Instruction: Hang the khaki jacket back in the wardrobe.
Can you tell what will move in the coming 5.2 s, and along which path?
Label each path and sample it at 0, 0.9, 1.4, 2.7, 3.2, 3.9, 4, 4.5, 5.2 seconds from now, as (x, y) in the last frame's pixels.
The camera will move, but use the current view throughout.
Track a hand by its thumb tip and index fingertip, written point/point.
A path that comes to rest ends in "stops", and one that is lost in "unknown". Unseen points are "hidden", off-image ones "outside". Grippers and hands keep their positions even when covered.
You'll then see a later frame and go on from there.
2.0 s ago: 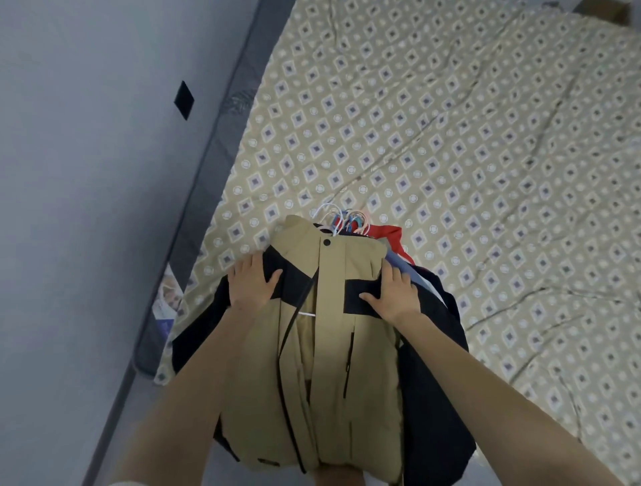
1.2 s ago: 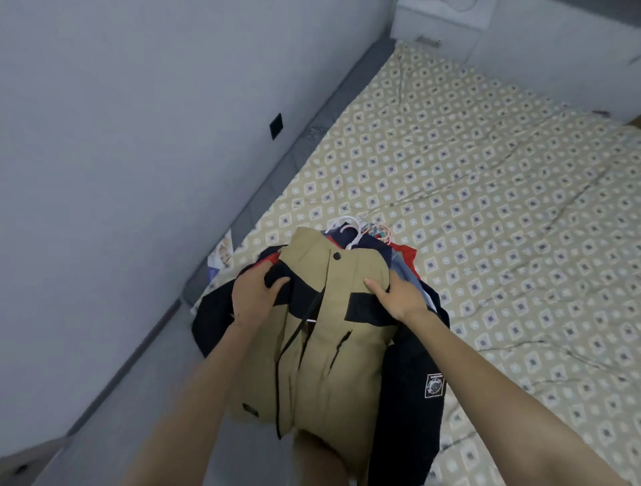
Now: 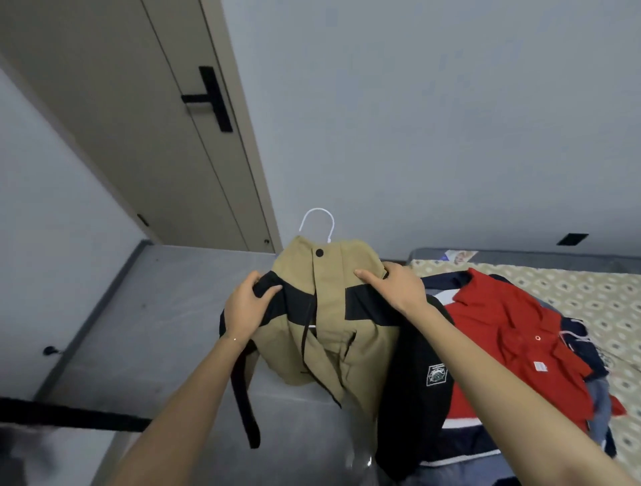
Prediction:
khaki and black jacket: (330, 331) outside outside outside outside outside outside outside outside
left hand: (280, 284)/(264, 294) outside outside outside outside outside outside outside outside
right hand: (356, 269)/(379, 286) outside/(35, 456) outside outside outside outside outside outside outside

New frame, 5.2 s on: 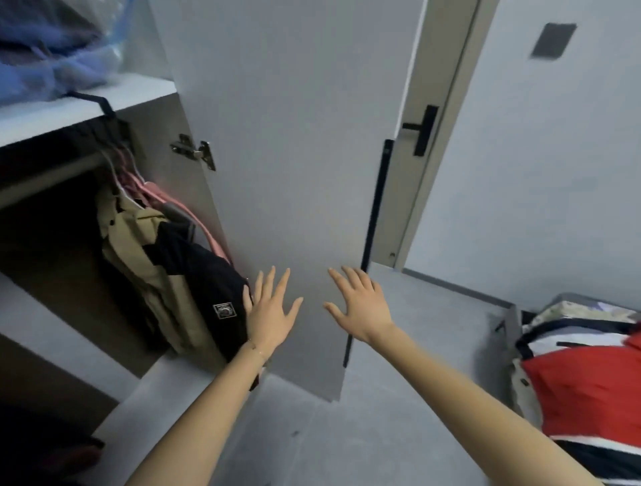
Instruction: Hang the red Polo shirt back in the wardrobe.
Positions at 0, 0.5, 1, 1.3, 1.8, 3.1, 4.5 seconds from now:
red polo shirt: (591, 391) (591, 391) (591, 391) (591, 391) (591, 391) (591, 391) outside
left hand: (299, 296)/(285, 271) (466, 334)/(452, 304) (596, 317)/(581, 292) outside outside outside outside/(631, 277)
right hand: (326, 299)/(333, 266) (514, 340)/(529, 309) outside outside outside outside outside

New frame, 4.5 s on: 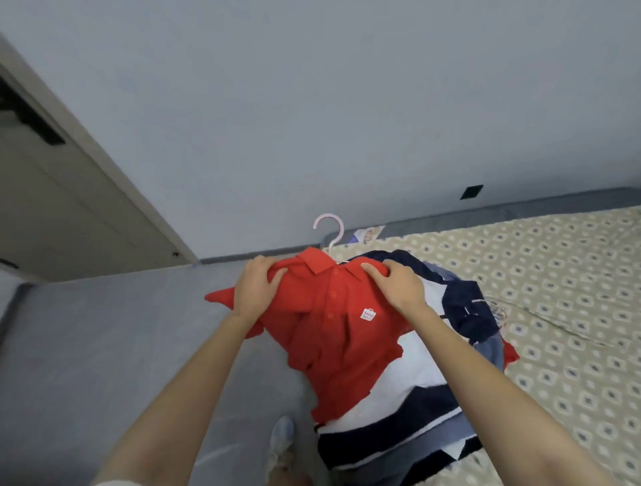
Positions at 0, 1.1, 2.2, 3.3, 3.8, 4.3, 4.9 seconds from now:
red polo shirt: (325, 321) outside outside outside outside outside outside
left hand: (284, 269)/(280, 265) outside unknown
right hand: (364, 263)/(378, 281) outside unknown

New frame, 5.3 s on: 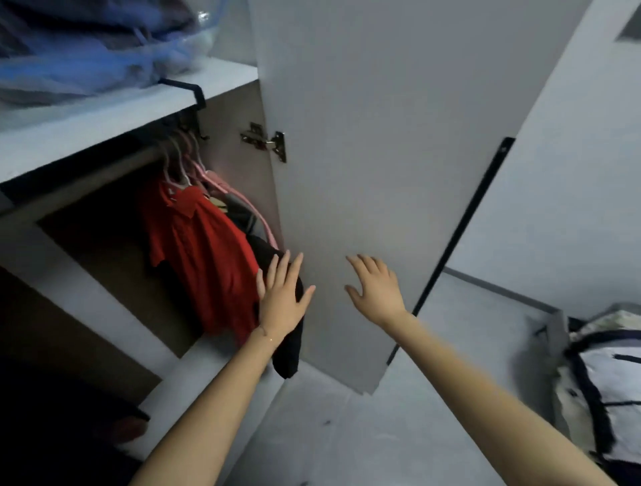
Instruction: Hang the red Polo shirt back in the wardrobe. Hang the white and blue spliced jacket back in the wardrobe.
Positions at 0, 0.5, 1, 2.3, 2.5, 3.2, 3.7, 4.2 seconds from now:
white and navy jacket: (611, 391) (611, 391) (611, 391) (611, 391) (611, 391) (611, 391) outside outside
left hand: (312, 286)/(298, 259) (484, 355)/(470, 318) outside outside outside outside outside outside
right hand: (347, 284)/(351, 255) (548, 367)/(555, 333) outside outside outside outside outside outside

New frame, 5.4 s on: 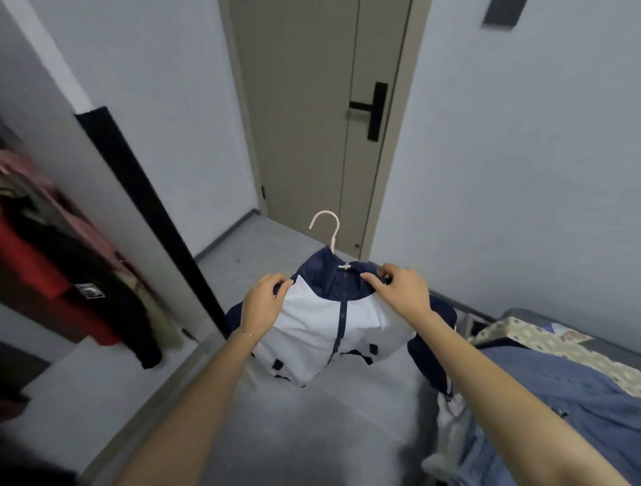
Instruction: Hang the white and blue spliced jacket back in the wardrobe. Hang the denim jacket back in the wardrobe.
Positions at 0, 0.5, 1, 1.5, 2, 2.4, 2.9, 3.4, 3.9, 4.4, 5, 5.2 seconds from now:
white and navy jacket: (335, 321) (206, 364) (113, 375) (31, 332) (18, 291) (13, 276) (50, 280) (57, 274) (46, 276) stops
left hand: (289, 282)/(287, 292) (82, 335)/(93, 340) outside outside outside outside outside outside outside (26, 257)/(24, 226) (224, 329)/(225, 288) (308, 352)/(313, 309)
right hand: (364, 273)/(382, 286) (173, 299)/(197, 304) (7, 310)/(42, 308) outside outside outside outside outside outside (47, 257)/(65, 222) (271, 352)/(296, 312) (360, 390)/(389, 350)

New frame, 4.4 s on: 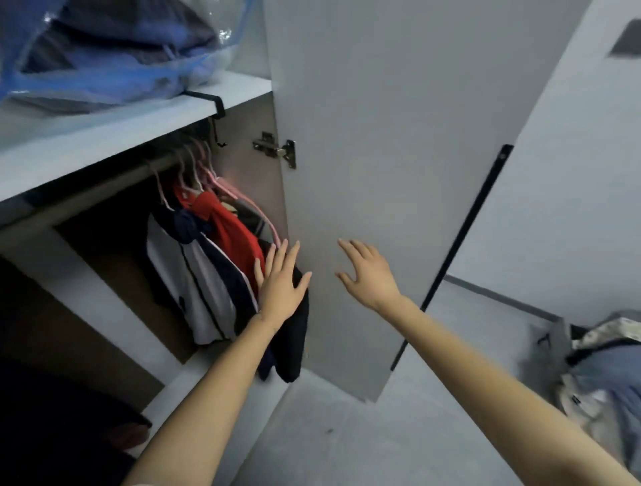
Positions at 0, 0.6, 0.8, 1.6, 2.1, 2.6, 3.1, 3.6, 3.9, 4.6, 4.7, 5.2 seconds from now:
blue denim jacket: (613, 386) (613, 386) (613, 386) (613, 386) (613, 386) (613, 386) (613, 386) (613, 386) outside outside outside outside
left hand: (309, 272)/(295, 245) (535, 329)/(524, 292) (618, 347)/(604, 308) outside outside outside outside outside outside outside outside outside
right hand: (338, 272)/(343, 240) (602, 346)/(612, 310) outside outside outside outside outside outside outside outside outside outside

